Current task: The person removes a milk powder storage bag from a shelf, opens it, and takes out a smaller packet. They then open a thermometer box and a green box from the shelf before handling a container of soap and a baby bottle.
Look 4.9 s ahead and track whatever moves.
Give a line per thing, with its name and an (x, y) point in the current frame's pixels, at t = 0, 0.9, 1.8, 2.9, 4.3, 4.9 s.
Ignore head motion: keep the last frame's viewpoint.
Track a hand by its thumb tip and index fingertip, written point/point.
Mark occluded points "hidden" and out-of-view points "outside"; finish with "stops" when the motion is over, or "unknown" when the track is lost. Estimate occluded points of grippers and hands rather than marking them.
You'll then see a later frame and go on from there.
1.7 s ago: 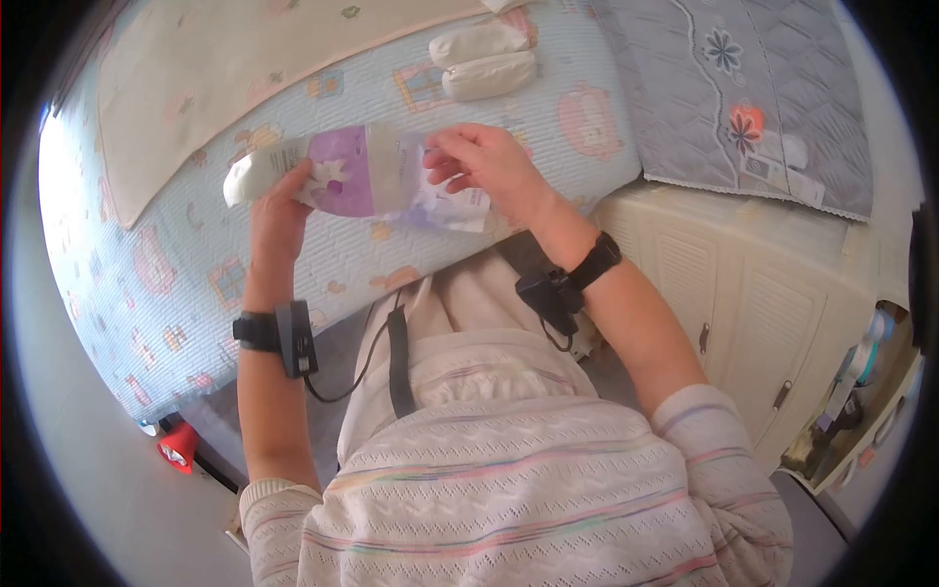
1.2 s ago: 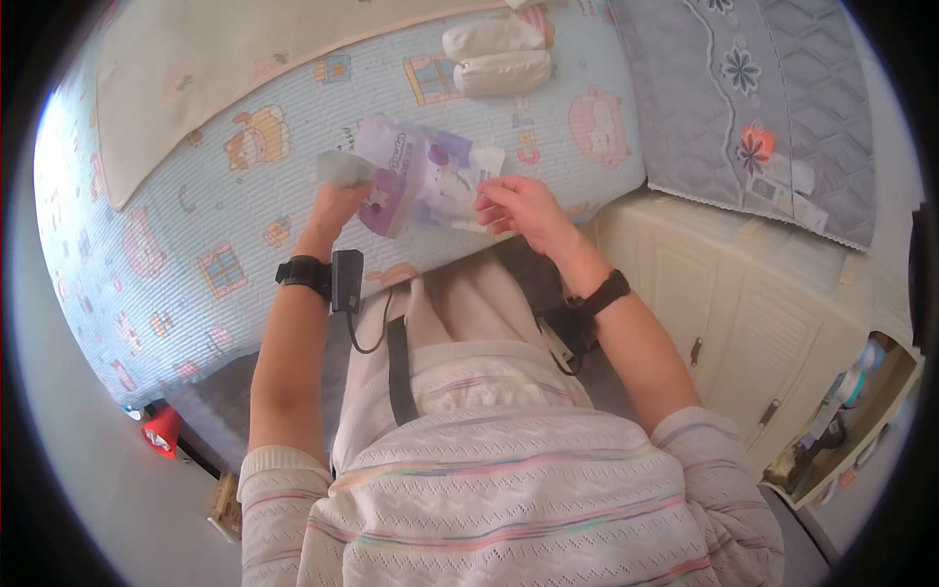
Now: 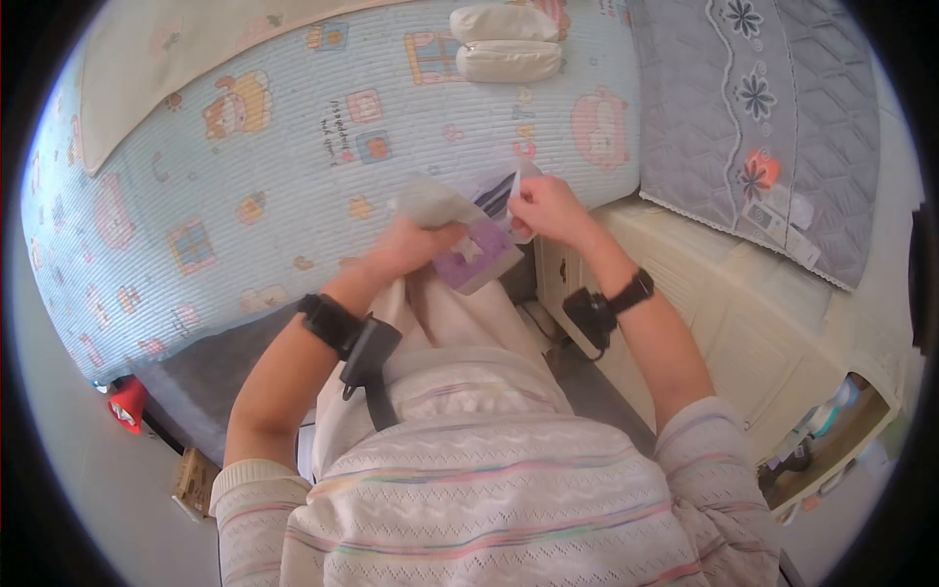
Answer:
white and lilac milk powder storage bag package: (496, 203) (516, 201) (487, 209) (471, 185) (474, 181) (465, 181)
small purple and silver spouted pouch: (462, 239) (465, 223) (328, 181) (388, 176) (424, 144) (438, 161)
left hand: (461, 232)/(464, 210) (463, 213)/(470, 200) (338, 176)/(346, 147) (332, 180)/(388, 117) (412, 101)/(438, 94) (450, 127)/(455, 127)
right hand: (513, 204)/(514, 216) (518, 223)/(517, 235) (522, 211)/(513, 219) (502, 184)/(499, 201) (497, 179)/(491, 191) (484, 172)/(483, 187)

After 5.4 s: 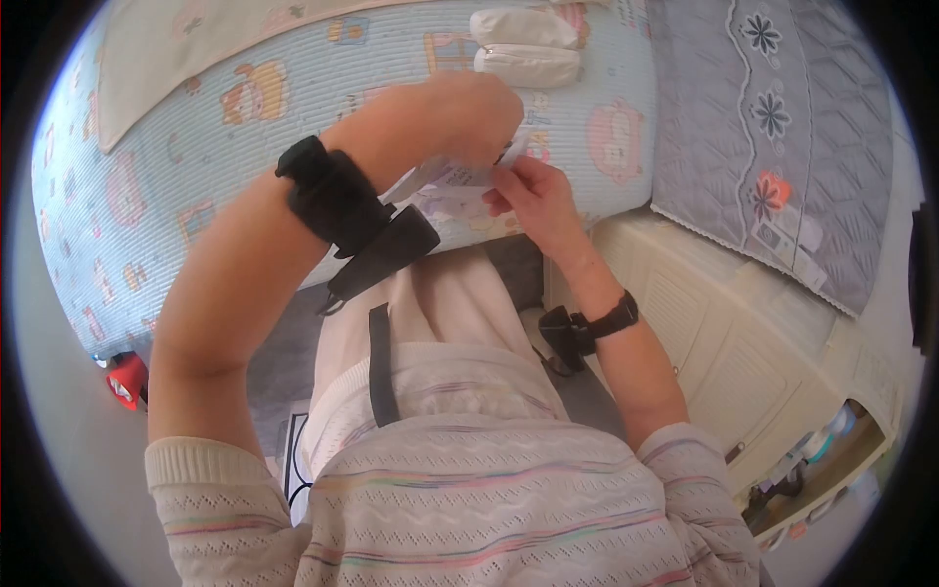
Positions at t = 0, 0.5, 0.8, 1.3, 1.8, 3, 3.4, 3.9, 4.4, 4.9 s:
white and lilac milk powder storage bag package: (462, 191) (440, 176) (427, 184) (429, 184) (431, 183) (433, 149) stops
small purple and silver spouted pouch: (423, 178) (391, 137) (329, 177) (331, 194) (336, 195) (353, 216) (384, 205) (423, 196) (442, 196) (451, 192)
left hand: (468, 143)/(471, 134) (380, 140)/(399, 117) (324, 170)/(327, 170) (328, 191)/(339, 185) (332, 200)/(337, 192) (317, 231)/(327, 212) (350, 223)/(359, 204) (380, 217)/(389, 207) (393, 215)/(401, 205) (402, 212)/(409, 200)
right hand: (495, 170)/(493, 188) (438, 132)/(440, 144) (503, 176)/(502, 184) (495, 184)/(489, 186) (494, 187)/(491, 186) (381, 203)/(373, 213) (421, 187)/(416, 199) (462, 182)/(454, 191) (487, 183)/(476, 189) (501, 177)/(490, 183)

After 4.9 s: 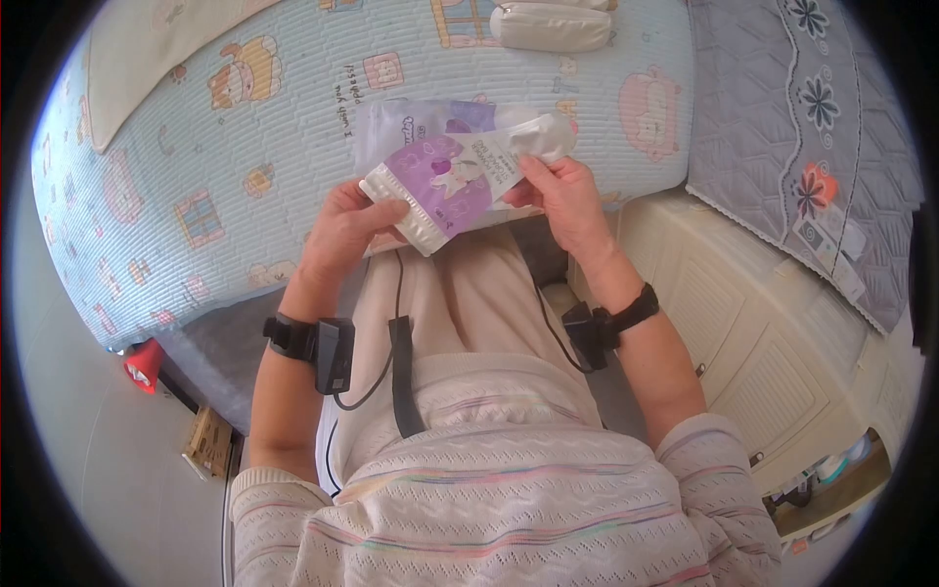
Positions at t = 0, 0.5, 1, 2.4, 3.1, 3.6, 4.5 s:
white and lilac milk powder storage bag package: (448, 119) (448, 119) (448, 119) (424, 140) (410, 83) (411, 82) (412, 57)
small purple and silver spouted pouch: (462, 176) (465, 178) (474, 177) (514, 158) (613, 170) (569, 3) (517, 48)
left hand: (403, 201)/(411, 187) (410, 199)/(418, 188) (417, 195)/(427, 183) (387, 179)/(378, 174) (383, 157)/(396, 156) (390, 138)/(410, 122) (406, 124)/(428, 106)
right hand: (523, 157)/(509, 164) (526, 162)/(514, 165) (526, 171)/(515, 168) (537, 169)/(527, 166) (639, 192)/(625, 185) (624, 40)/(613, 19) (521, 9)/(513, 9)

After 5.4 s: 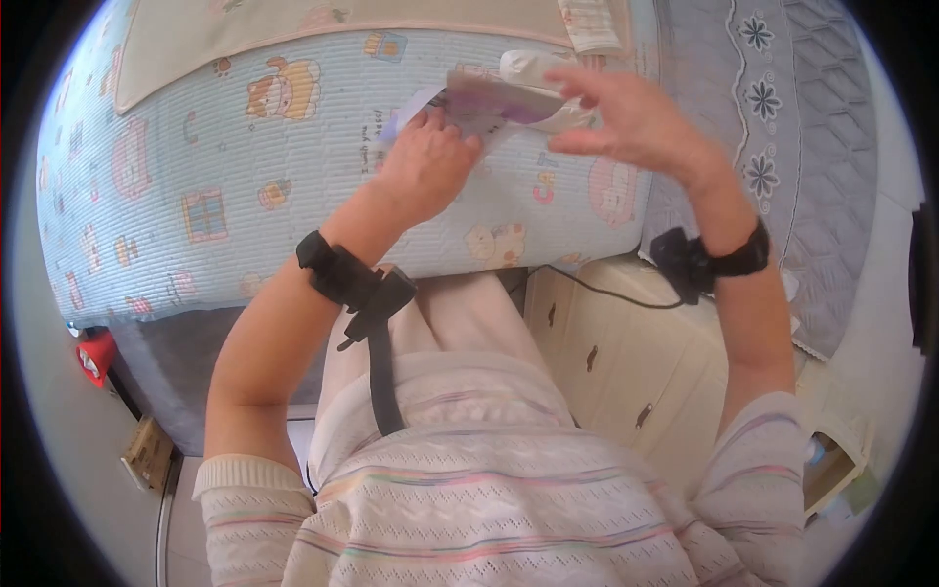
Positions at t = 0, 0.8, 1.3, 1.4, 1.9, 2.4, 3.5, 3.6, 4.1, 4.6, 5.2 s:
white and lilac milk powder storage bag package: (433, 114) (441, 115) (435, 115) (434, 117) (432, 117) (427, 120) (468, 151) (484, 172) (515, 232) (525, 276) (619, 403)
small purple and silver spouted pouch: (499, 103) (458, 114) (446, 114) (457, 115) (458, 124) hidden hidden hidden hidden hidden hidden
left hand: (447, 161)/(459, 151) (448, 165)/(464, 157) (447, 167)/(460, 159) (446, 172)/(460, 162) (449, 174)/(467, 161) (457, 180)/(473, 169) (459, 133)/(460, 127) (474, 136)/(464, 149) (520, 170)/(498, 197) (540, 230)/(518, 243) (626, 328)/(589, 336)
right hand: (555, 127)/(545, 79) (493, 122)/(488, 119) (490, 115)/(489, 114) (501, 114)/(498, 114) (492, 129)/(489, 128) (479, 148)/(474, 142) (513, 136)/(510, 130) (536, 149)/(532, 144) (567, 200)/(554, 187) (565, 273)/(563, 251) (669, 411)/(662, 398)

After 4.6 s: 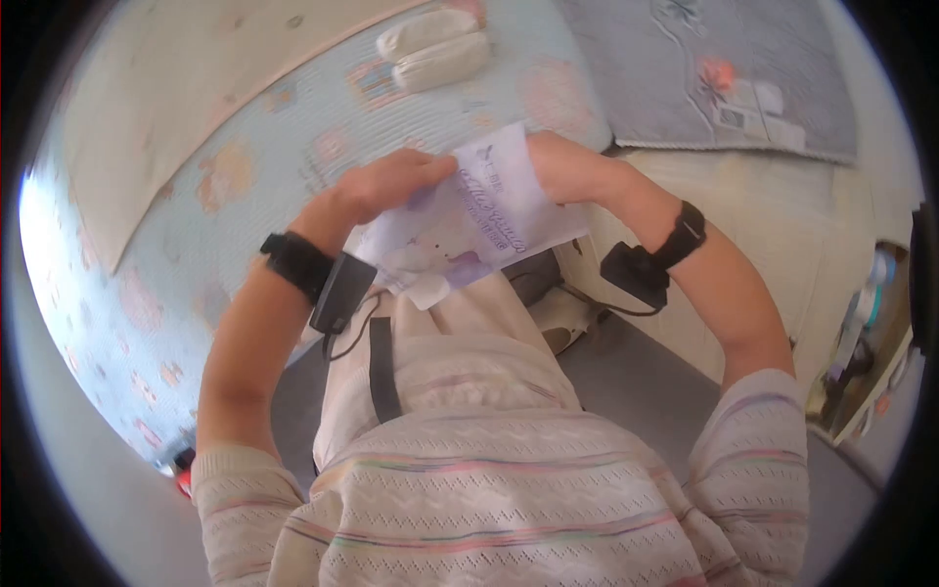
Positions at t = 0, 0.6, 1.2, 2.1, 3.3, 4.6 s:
white and lilac milk powder storage bag package: (467, 213) (629, 294) (719, 382) (778, 410) (827, 391) (795, 409)
left hand: (451, 164)/(450, 187) (583, 209)/(553, 237) (728, 372)/(716, 359) (766, 387)/(772, 375) (757, 359)/(758, 352) (811, 392)/(809, 389)
right hand: (501, 190)/(490, 171) (685, 279)/(673, 267) (730, 391)/(730, 375) (784, 436)/(787, 427) (821, 443)/(822, 432) (786, 425)/(781, 418)

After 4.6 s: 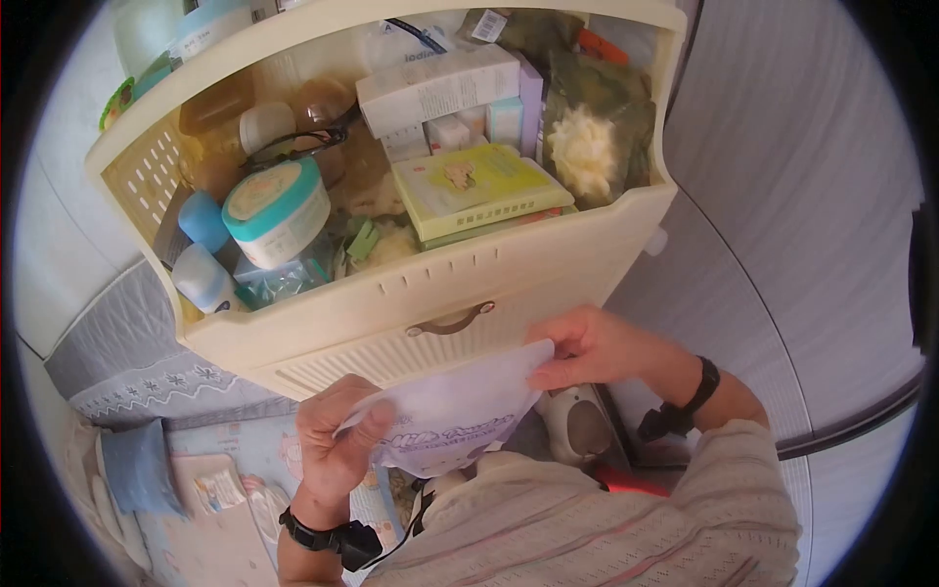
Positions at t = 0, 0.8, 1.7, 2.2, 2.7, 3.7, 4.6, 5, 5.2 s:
white and lilac milk powder storage bag package: (452, 415) (444, 402) (470, 147) (436, 160) (426, 172) (404, 172) (415, 147) stops
left hand: (394, 410)/(397, 406) (398, 374)/(409, 379) (380, 425)/(391, 405) (359, 432)/(368, 416) (356, 435)/(366, 420) (355, 444)/(363, 429) (360, 445)/(371, 431) (344, 439)/(356, 426) (339, 437)/(350, 423)
right hand: (529, 383)/(528, 377) (541, 406)/(507, 359) (540, 135)/(532, 117) (503, 158)/(501, 189) (500, 183)/(489, 208) (460, 249)/(446, 225) (453, 261)/(441, 238) (418, 23)/outside outside

